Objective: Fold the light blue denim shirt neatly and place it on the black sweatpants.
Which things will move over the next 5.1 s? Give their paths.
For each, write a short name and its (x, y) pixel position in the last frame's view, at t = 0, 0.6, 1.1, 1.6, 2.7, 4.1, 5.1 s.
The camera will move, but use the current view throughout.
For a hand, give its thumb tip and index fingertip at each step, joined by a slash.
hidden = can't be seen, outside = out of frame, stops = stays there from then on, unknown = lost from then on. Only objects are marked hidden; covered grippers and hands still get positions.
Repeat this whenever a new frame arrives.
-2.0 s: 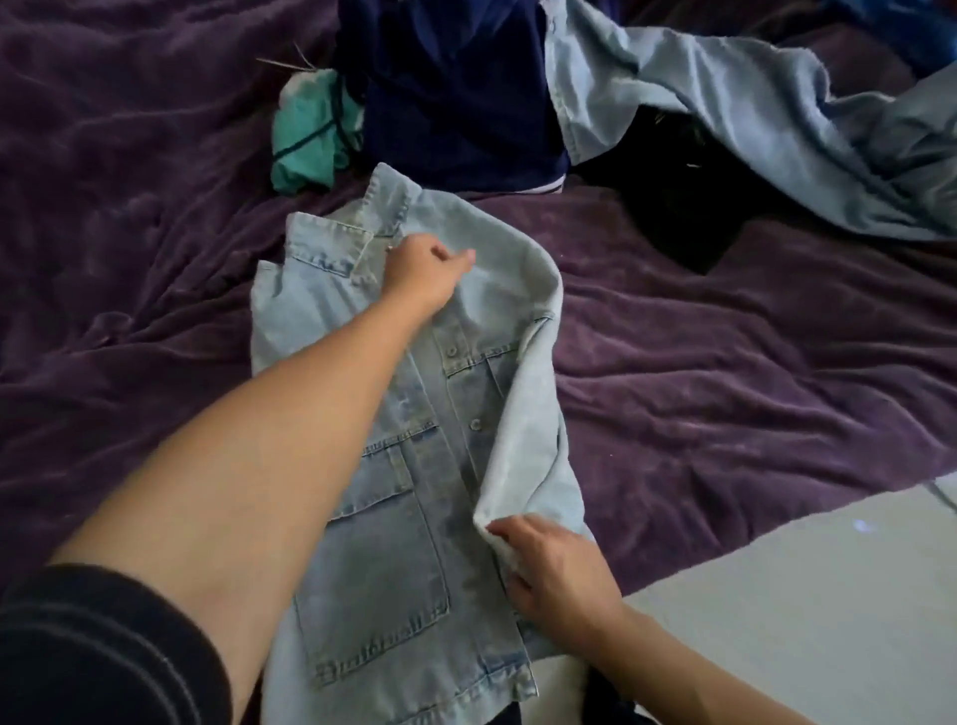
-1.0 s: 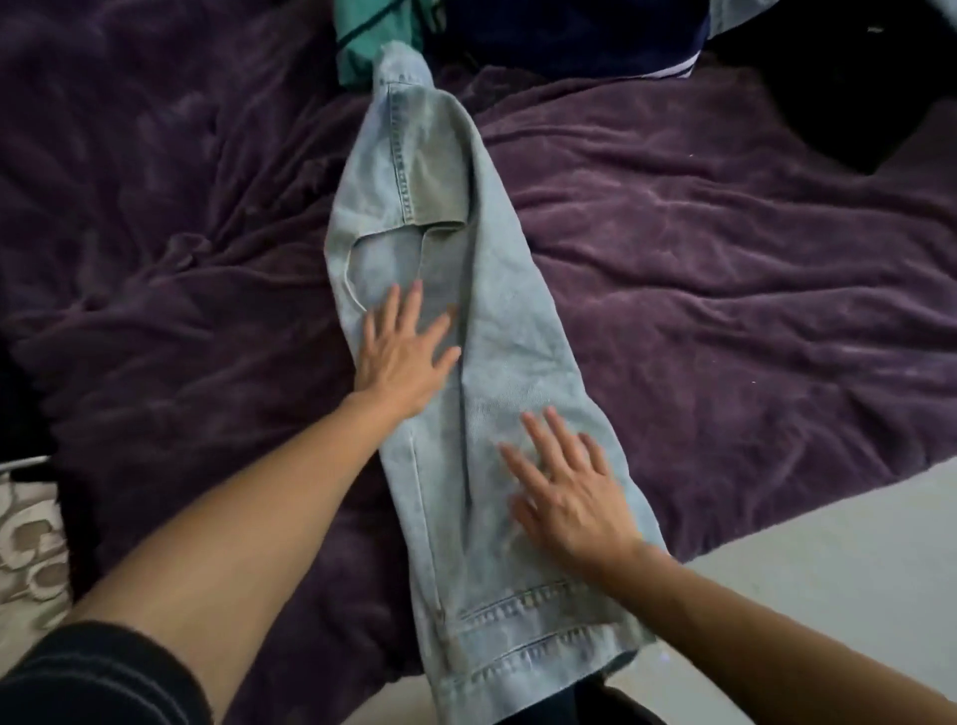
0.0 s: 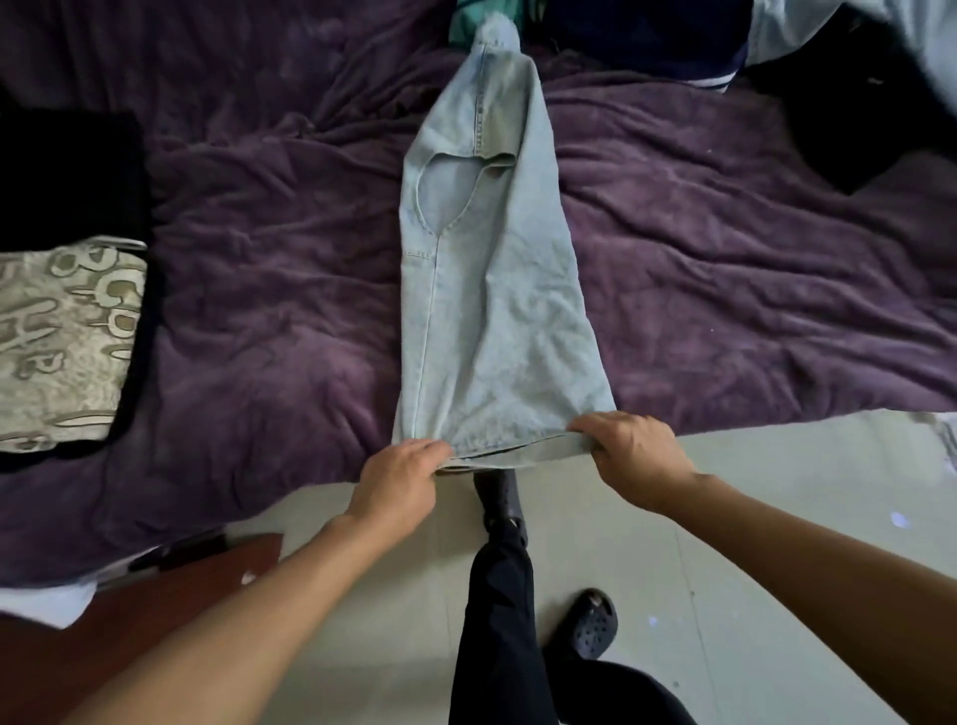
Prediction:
light blue sleeveless denim shirt: (496, 277) (489, 205) (489, 212) (486, 192) (491, 261) outside (9, 333)
left hand: (413, 479)/(441, 467) (451, 211)/(456, 179) (431, 150)/(424, 147) (434, 135)/(444, 103) (460, 237)/(415, 176) outside (13, 393)/(13, 381)
right hand: (606, 445)/(575, 433) (553, 215)/(556, 168) (553, 177)/(563, 180) (508, 99)/(512, 65) (537, 233)/(575, 181) outside (62, 298)/(75, 273)

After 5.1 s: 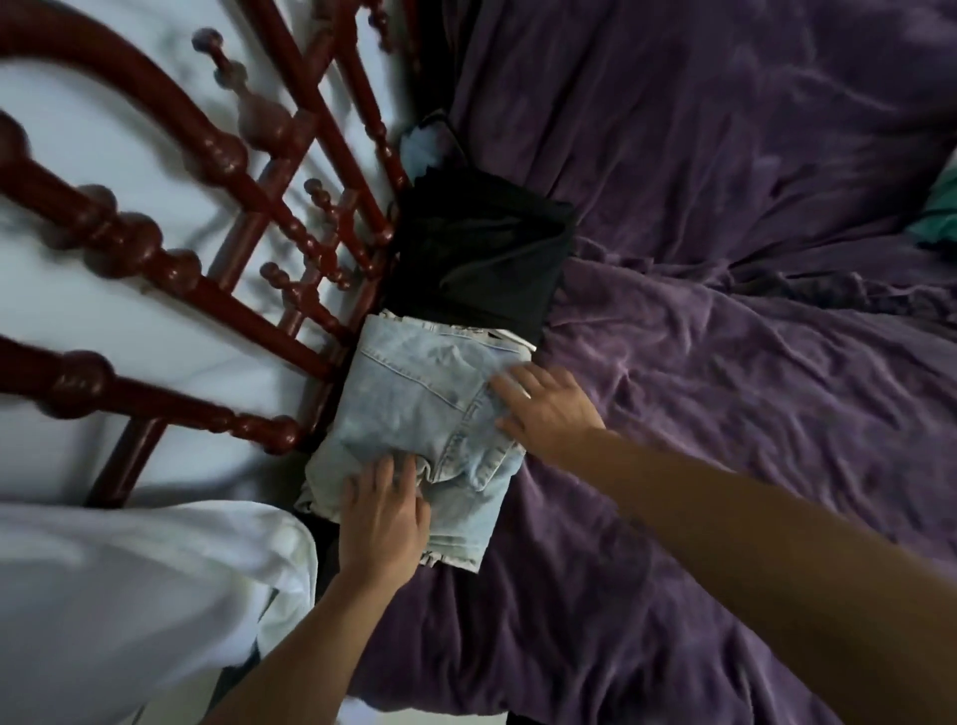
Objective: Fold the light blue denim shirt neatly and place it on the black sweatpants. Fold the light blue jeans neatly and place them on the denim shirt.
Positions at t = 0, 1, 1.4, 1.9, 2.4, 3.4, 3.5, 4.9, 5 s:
light blue sleeveless denim shirt: (426, 426) hidden hidden hidden hidden hidden hidden (461, 413) (461, 413)
left hand: (419, 499)/(406, 471) outside outside outside outside unknown
right hand: (496, 418)/(495, 379) outside outside outside outside unknown

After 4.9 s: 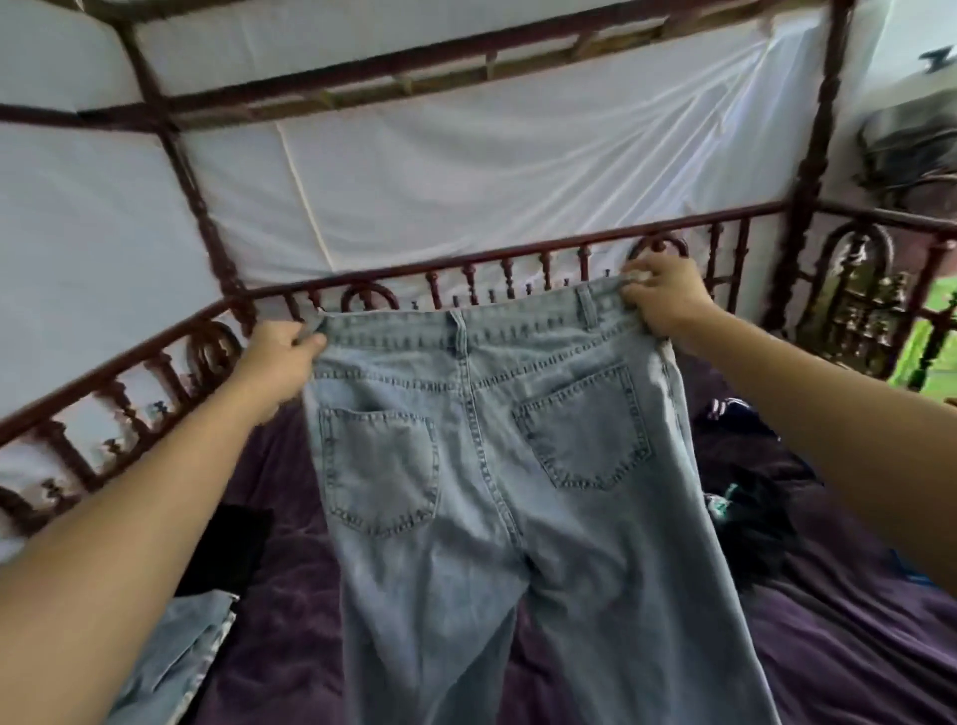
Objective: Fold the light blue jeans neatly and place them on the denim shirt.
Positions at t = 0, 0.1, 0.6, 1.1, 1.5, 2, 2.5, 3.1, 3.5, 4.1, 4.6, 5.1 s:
light blue jeans: (516, 538) (508, 557) (505, 594) (506, 602) (509, 630) (500, 627) (496, 654) (498, 672) (470, 686) (456, 649) (468, 623) (455, 647)
left hand: (321, 334)/(322, 355) (342, 380)/(339, 401) (415, 498)/(406, 502) (437, 505)/(429, 492) (439, 662)/(427, 618) outside outside outside outside (406, 707)/(404, 715) (456, 632)/(454, 642) (400, 689)/(384, 685)
right hand: (624, 290)/(623, 278) (607, 359)/(607, 343) (593, 487)/(582, 482) (555, 496)/(550, 476) (572, 589)/(577, 566) outside/(702, 724) outside outside outside (522, 647)/(529, 662) (529, 496)/(534, 496) (422, 544)/(423, 528)

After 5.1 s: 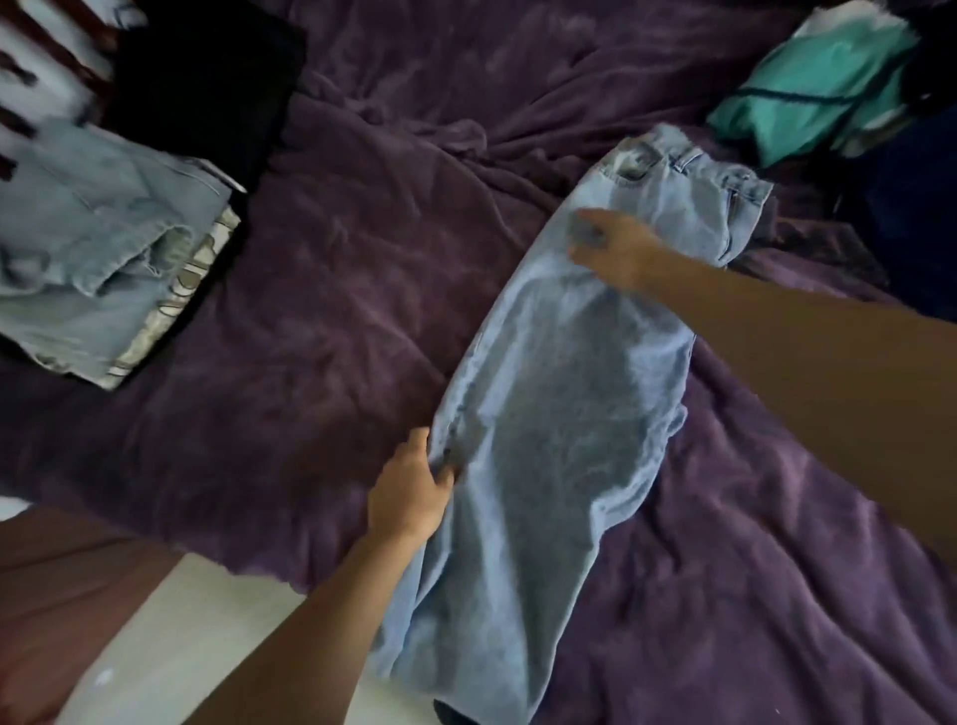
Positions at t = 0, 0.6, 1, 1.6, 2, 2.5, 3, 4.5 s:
light blue jeans: (553, 411) (535, 452) (477, 540) (486, 553) (513, 507) (447, 616) outside (590, 361)
left hand: (452, 461)/(431, 436) (356, 607)/(346, 577) (289, 676)/(316, 637) (368, 516)/(374, 451) (372, 660)/(372, 591) outside outside (552, 263)/(563, 240)
right hand: (568, 245)/(580, 208) (530, 629)/(566, 581) (418, 719)/(522, 667) (573, 604)/(620, 562) outside/(532, 685) outside outside (702, 304)/(723, 250)

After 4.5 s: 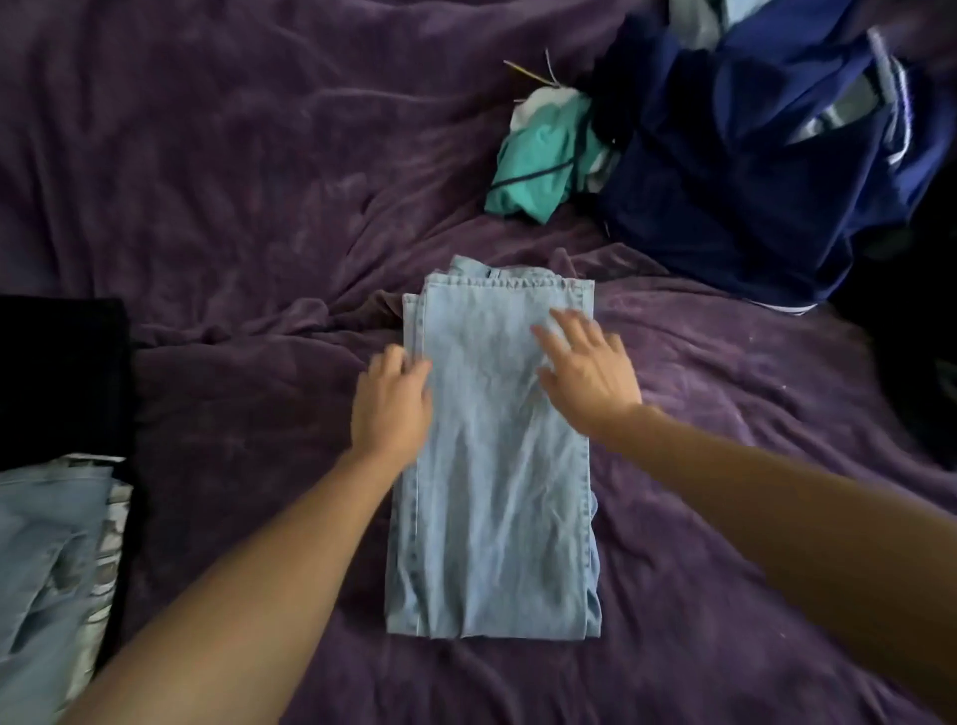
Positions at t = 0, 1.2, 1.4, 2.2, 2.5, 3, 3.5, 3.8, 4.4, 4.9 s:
light blue jeans: (493, 456) (497, 488) (501, 431) (503, 428) (491, 447) (46, 447) outside (21, 379) stops
left hand: (424, 395)/(422, 373) (405, 493)/(424, 470) (426, 349)/(420, 321) (499, 379)/(476, 312) (460, 432)/(428, 408) outside outside outside outside/(4, 439) outside/(406, 713)
right hand: (547, 370)/(539, 325) (597, 513)/(610, 519) (582, 362)/(578, 341) (529, 386)/(555, 334) (520, 422)/(526, 365) (62, 413)/(77, 337) outside/(48, 283) (20, 414)/(28, 350) (181, 453)/(214, 427) outside

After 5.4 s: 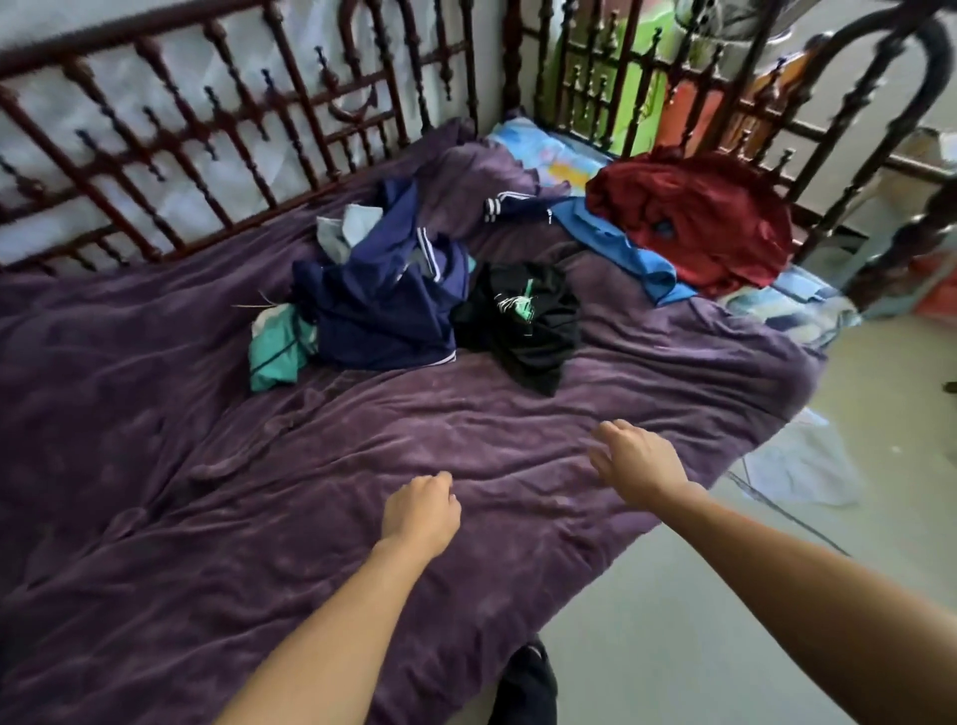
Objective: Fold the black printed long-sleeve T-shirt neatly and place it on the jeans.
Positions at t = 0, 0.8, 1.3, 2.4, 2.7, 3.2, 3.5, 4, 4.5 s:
black printed long-sleeve T-shirt: (523, 318) (523, 318) (525, 322) (555, 362) (547, 352) (549, 360) (554, 421) (467, 504) (442, 490)
left hand: (452, 488)/(448, 485) (528, 372)/(524, 377) (528, 387)/(526, 392) (537, 350)/(519, 345) (492, 374)/(478, 361) (386, 396)/(372, 385) (146, 318)/(106, 376) (195, 413)/(186, 414) (260, 437)/(260, 440)
right hand: (590, 447)/(599, 439) (580, 342)/(561, 328) (564, 329)/(558, 327) (568, 331)/(555, 326) (570, 316)/(564, 304) (657, 237)/(667, 230) (825, 17)/(821, 26) (500, 241)/(516, 224) (419, 327)/(422, 319)

